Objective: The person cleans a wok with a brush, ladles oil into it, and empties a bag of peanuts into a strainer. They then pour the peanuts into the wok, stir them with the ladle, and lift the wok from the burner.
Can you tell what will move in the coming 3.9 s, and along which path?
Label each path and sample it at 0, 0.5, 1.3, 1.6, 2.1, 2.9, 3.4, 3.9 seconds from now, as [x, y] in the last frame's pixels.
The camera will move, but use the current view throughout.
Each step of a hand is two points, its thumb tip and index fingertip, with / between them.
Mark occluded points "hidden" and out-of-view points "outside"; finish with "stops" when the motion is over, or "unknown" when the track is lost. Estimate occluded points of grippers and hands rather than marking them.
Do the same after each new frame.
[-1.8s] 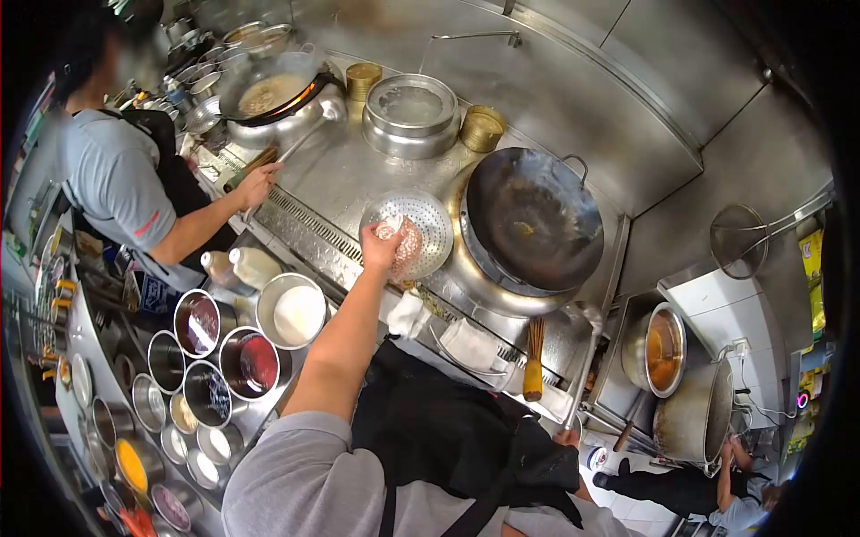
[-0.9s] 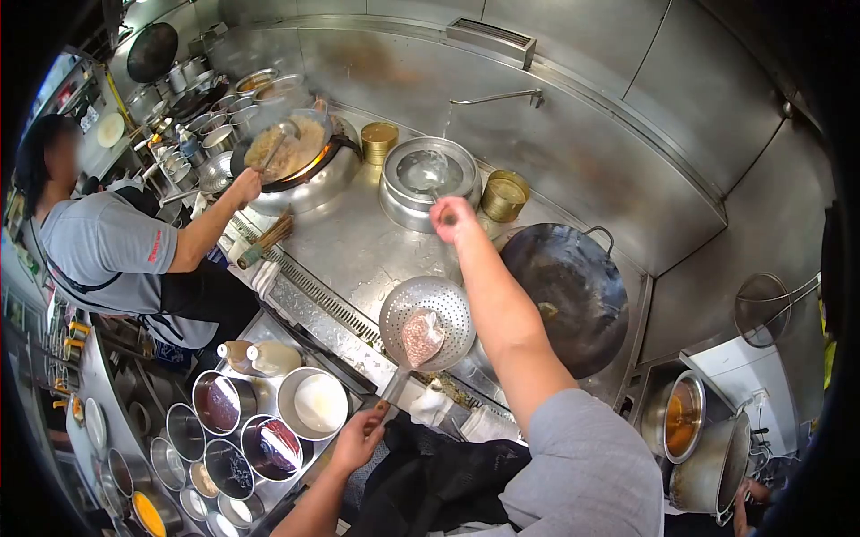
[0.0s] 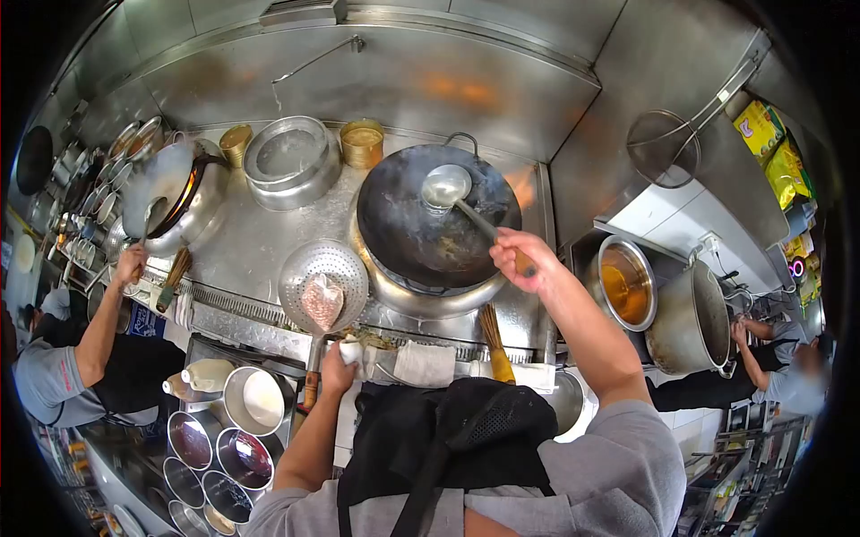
long steel ladle: [473, 217] [554, 307] [530, 299] stops
bamboo wok brush: [496, 346] [496, 346] [531, 308] [454, 242] [468, 233] [452, 252] [480, 242] [431, 246]
small white cloth: [349, 356] [339, 329] [392, 282] [397, 280] [389, 280] [387, 279] [384, 275] [380, 275]
left hand: [356, 360]/[341, 338] [340, 317]/[349, 311] [400, 271]/[394, 277] [406, 271]/[389, 267] [398, 274]/[391, 264] [397, 275]/[391, 265] [397, 270]/[396, 266] [400, 264]/[382, 258]
right hand: [500, 237]/[497, 226] [536, 378]/[552, 348] [527, 334]/[539, 303] [464, 239]/[465, 230] [479, 239]/[477, 226] [470, 251]/[463, 238] [493, 243]/[492, 231] [454, 255]/[450, 236]

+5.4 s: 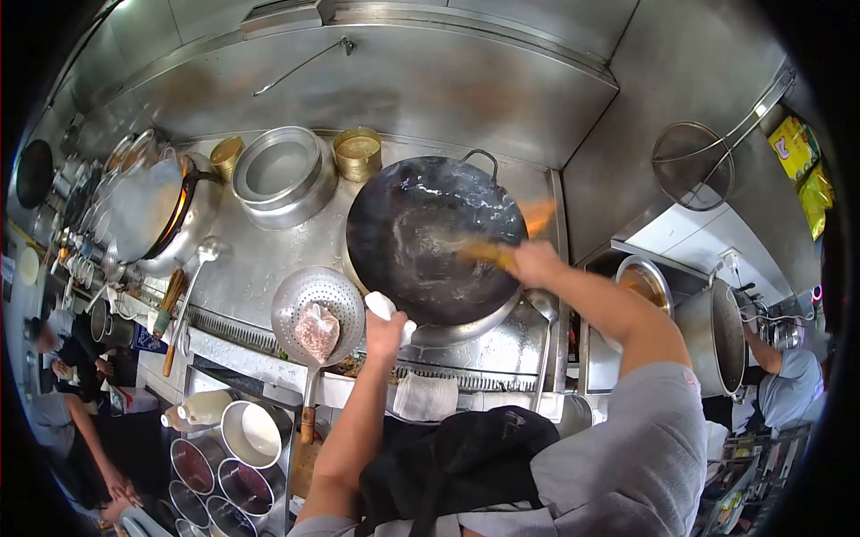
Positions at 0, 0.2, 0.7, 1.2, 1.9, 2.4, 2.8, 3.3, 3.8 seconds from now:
black wok: [437, 242] [434, 240] [433, 239] [435, 239] [430, 245] [485, 239] [444, 235] [435, 238] [435, 238]
bamboo wok brush: [489, 254] [432, 227] [416, 238] [428, 223] [568, 321] [538, 310] [569, 295] [548, 130] [474, 258]
small white cloth: [388, 314] [385, 313] [388, 316] [391, 317] [354, 298] [431, 309] [351, 295] [420, 326] [418, 325]
left hand: [400, 309]/[395, 301] [400, 315]/[395, 305] [403, 316]/[398, 310] [407, 312]/[401, 306] [367, 306]/[354, 291] [436, 327]/[419, 293] [366, 312]/[356, 287] [430, 319]/[426, 321] [430, 318]/[424, 317]
right hand: [499, 266]/[494, 247] [452, 248]/[455, 228] [438, 259]/[442, 242] [446, 243]/[452, 227] [578, 328]/[578, 316] [549, 308]/[541, 308] [584, 290]/[574, 289] [515, 149]/[537, 143] [477, 262]/[483, 247]

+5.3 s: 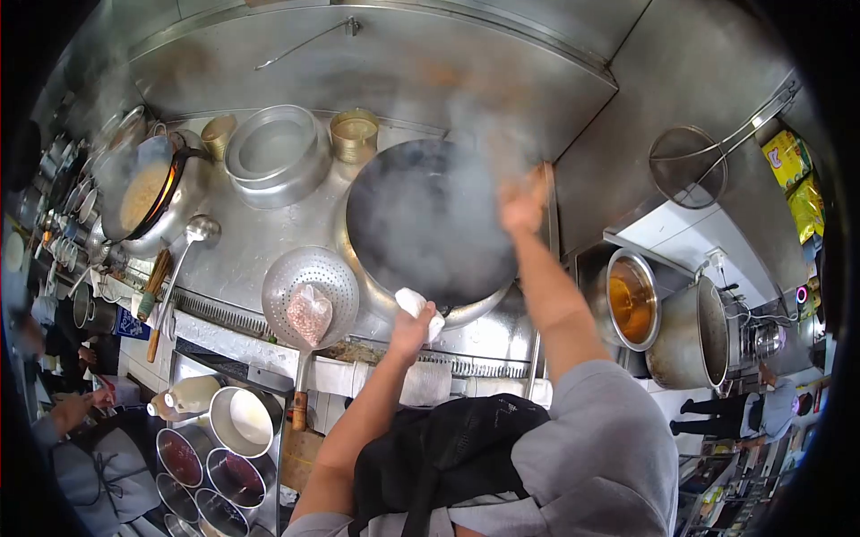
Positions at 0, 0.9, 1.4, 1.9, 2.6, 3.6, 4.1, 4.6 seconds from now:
long steel ladle: [536, 357] [536, 357] [539, 359] [648, 364] [655, 375] [564, 346] [490, 300] [613, 311]
bamboo wok brush: [511, 168] [500, 366] stops
small white cloth: [418, 309] [352, 367] [351, 381] stops
left hand: [431, 298]/[430, 303] [353, 381]/[342, 352] [447, 339]/[443, 310] [446, 342]/[446, 307] [446, 347]/[450, 309] [439, 359]/[435, 323] [374, 435]/[373, 418] [329, 440]/[334, 432]
right hand: [500, 189]/[513, 184] [507, 380]/[519, 367] [525, 424]/[533, 412] [608, 444]/[613, 427] [663, 407]/[662, 392] [607, 384]/[600, 372] [507, 338]/[502, 312] [587, 385]/[614, 352]

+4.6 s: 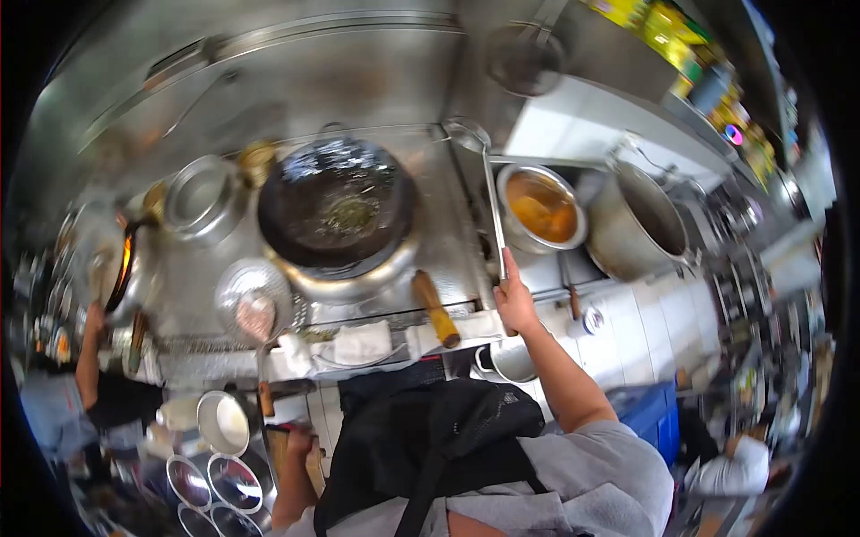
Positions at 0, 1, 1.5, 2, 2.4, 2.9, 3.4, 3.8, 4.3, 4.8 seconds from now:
long steel ladle: [493, 208] [564, 219] [424, 227] [362, 218] [345, 228] [432, 224] [570, 249] [573, 241] [485, 212] [379, 230]
left hand: [311, 430]/[314, 422] [321, 440]/[323, 429] [315, 432]/[313, 421] [311, 446]/[311, 436] [317, 430]/[316, 420] [341, 378]/[348, 366] [344, 289]/[338, 256] [347, 294]/[335, 257] [352, 303]/[333, 263] [348, 308]/[333, 265]
right hand: [501, 287]/[510, 245] [580, 231]/[575, 228] [473, 239]/[462, 231] [380, 253]/[380, 232] [366, 255]/[370, 231] [481, 294]/[470, 258] [564, 301]/[581, 268] [588, 251]/[585, 254] [528, 233]/[520, 231] [402, 281]/[403, 247]

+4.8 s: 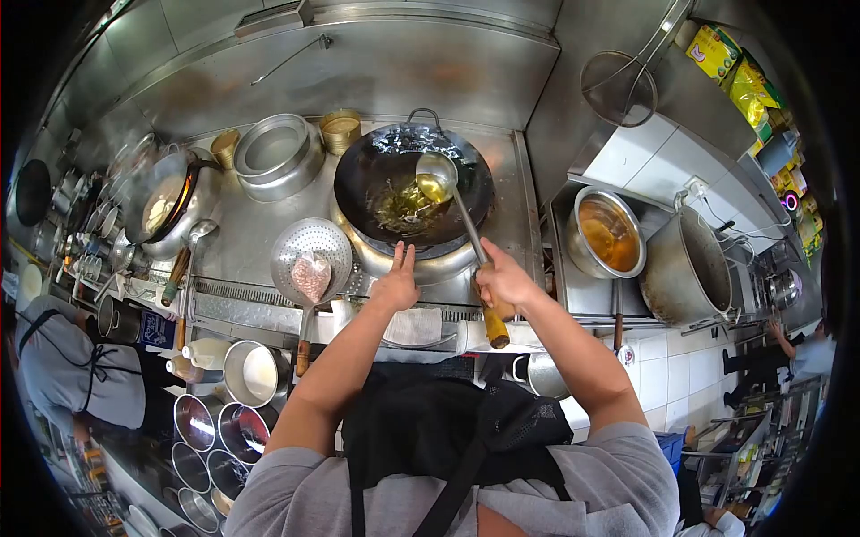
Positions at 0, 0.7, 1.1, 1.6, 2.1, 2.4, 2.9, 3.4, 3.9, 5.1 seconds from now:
long steel ladle: [465, 219] [635, 274] [630, 264] [585, 224] [474, 220] [559, 213] [599, 263] [481, 269] [437, 219] [472, 264]
clear plastic bag of peanuts: [310, 277] [310, 277] [310, 277] [310, 277] [310, 277] [310, 277] [310, 277] [310, 270] [298, 266] [292, 265]
left hand: [415, 287]/[409, 242] [424, 286]/[412, 241] [423, 287]/[411, 241] [419, 289]/[409, 241] [416, 290]/[408, 243] [418, 288]/[409, 242] [381, 277]/[372, 250] [316, 281]/[289, 263] [296, 261]/[277, 247] [281, 262]/[273, 252]
right hand: [480, 271]/[484, 240] [611, 322]/[633, 295] [646, 280]/[643, 282] [616, 245]/[609, 247] [499, 260]/[496, 233] [551, 283]/[564, 242] [581, 358]/[600, 324] [546, 343]/[532, 304] [488, 282]/[473, 244] [357, 269]/[345, 237]

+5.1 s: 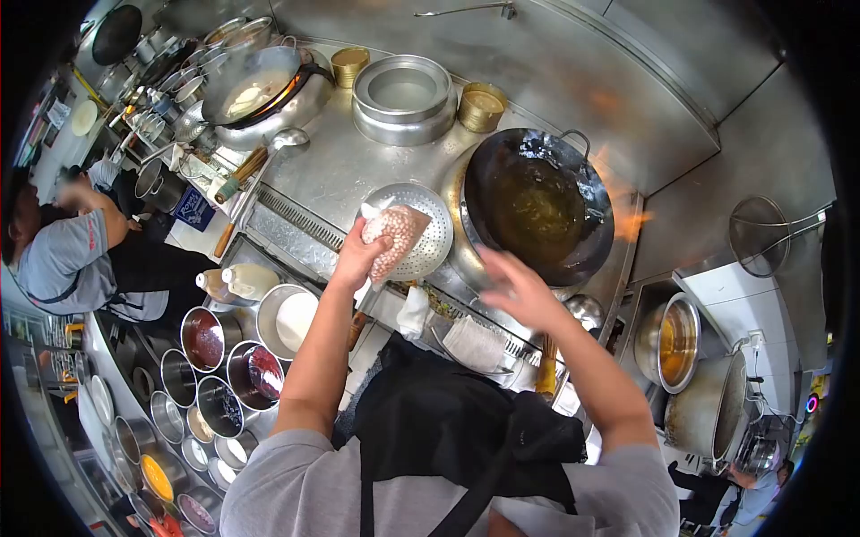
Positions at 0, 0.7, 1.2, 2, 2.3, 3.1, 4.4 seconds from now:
clear plastic bag of peanuts: [391, 235] [385, 239] [388, 242] [398, 227] [400, 224] [403, 235] [391, 212]
left hand: [389, 236]/[380, 217] [388, 235]/[371, 219] [387, 237]/[385, 219] [394, 230]/[392, 217] [388, 227]/[393, 204] [392, 241]/[403, 218] [368, 204]/[366, 200]
right hand: [485, 298]/[484, 254] [392, 228]/[386, 213] [399, 232]/[391, 217] [408, 223]/[400, 212] [411, 220]/[399, 202] [416, 217]/[408, 196] [418, 187]/[419, 184]

